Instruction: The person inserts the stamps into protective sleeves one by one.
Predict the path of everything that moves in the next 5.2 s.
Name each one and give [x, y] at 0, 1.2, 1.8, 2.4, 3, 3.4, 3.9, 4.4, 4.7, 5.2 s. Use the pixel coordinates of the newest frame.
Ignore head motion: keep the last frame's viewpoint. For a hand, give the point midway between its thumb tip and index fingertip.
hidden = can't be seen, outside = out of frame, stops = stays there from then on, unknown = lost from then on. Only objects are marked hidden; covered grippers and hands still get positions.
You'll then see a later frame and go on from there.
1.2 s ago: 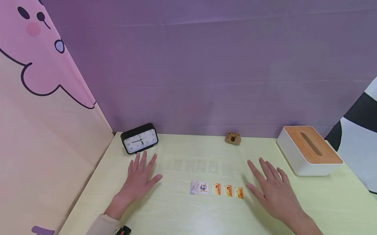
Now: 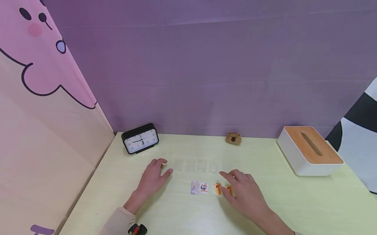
pale lavender stamp: [195, 188] [195, 188] [195, 188] [194, 188] [193, 189] [195, 182] [198, 172] [200, 166] stops
clear plastic sleeve: [178, 165] [178, 165] [178, 165] [178, 165] [178, 167] [185, 170] [191, 173] [193, 175] stops
left hand: [178, 165] [183, 164] [185, 164] [185, 167] [185, 167] [190, 170] [195, 174] [198, 177] stops
right hand: [226, 179] [211, 181] [205, 181] [202, 183] [203, 182] [205, 177] [209, 168] stops

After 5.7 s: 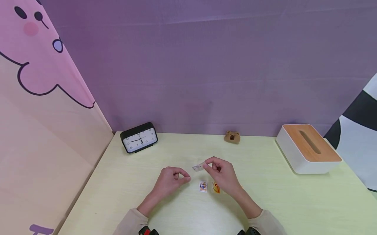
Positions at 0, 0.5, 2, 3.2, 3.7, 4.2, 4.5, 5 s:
pale lavender stamp: [199, 167] [199, 168] [196, 175] [195, 176] stops
right hand: [210, 165] [209, 165] [205, 172] stops

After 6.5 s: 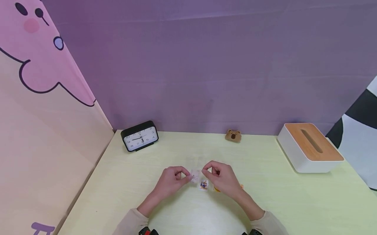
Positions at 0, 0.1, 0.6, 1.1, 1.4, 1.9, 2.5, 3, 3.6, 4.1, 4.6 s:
pale lavender stamp: [195, 176] [191, 175] [180, 168] [177, 165] [176, 164] [177, 162] [177, 162] hidden hidden hidden hidden
clear plastic sleeve: [196, 176] [192, 175] [181, 168] [177, 165] [176, 164] [177, 162] [177, 162] hidden hidden hidden hidden
left hand: [199, 175] [196, 174] [186, 167] [181, 165] [181, 164] [181, 162] [182, 160] [191, 160] [197, 164] stops
right hand: [209, 170] [210, 171] [214, 174] [214, 176] [214, 178] [213, 178] [213, 178] [211, 180] [213, 180] [213, 178] [214, 177]

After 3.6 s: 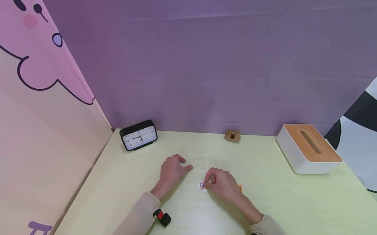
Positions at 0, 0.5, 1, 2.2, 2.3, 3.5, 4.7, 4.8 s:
white stamp with purple figure: [203, 185] [205, 183] [205, 179] [206, 174] [206, 173] [202, 165] [204, 167] [204, 168]
clear plastic sleeve: [190, 163] [189, 163] [189, 164] [196, 173] [197, 173] [199, 178] [200, 173] [200, 173]
left hand: [196, 163] [195, 163] [195, 165] [200, 171] [201, 171] [205, 174] stops
right hand: [212, 180] [212, 178] [213, 177] [213, 172] [213, 172] [211, 164] [212, 166] [212, 166]

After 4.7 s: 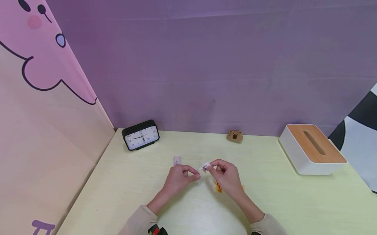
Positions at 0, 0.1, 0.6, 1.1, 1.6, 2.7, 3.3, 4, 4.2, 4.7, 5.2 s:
white stamp with purple figure: [206, 167] [206, 168] [207, 170] [206, 170] [207, 171] [204, 173] [202, 175] [201, 173] [201, 173] [200, 176] [200, 173]
right hand: [214, 167] [214, 167] [216, 170] [215, 170] [215, 171] [216, 170] [214, 173] stops

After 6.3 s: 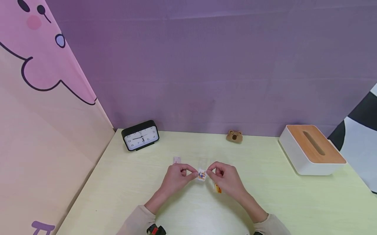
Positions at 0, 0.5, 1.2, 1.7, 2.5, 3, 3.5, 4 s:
white stamp with purple figure: [201, 175] [199, 174] [191, 170] [188, 165] [188, 162] [188, 161] [189, 160] hidden
clear plastic sleeve: [201, 175] [199, 174] [191, 170] [188, 165] [188, 162] [188, 161] [189, 160] hidden
left hand: [205, 172] [203, 172] [195, 168] [193, 164] [192, 160] [192, 159] [199, 161] [207, 163]
right hand: [213, 171] [212, 171] [220, 174] [224, 176] [224, 177] [223, 177] [223, 181] [224, 182]

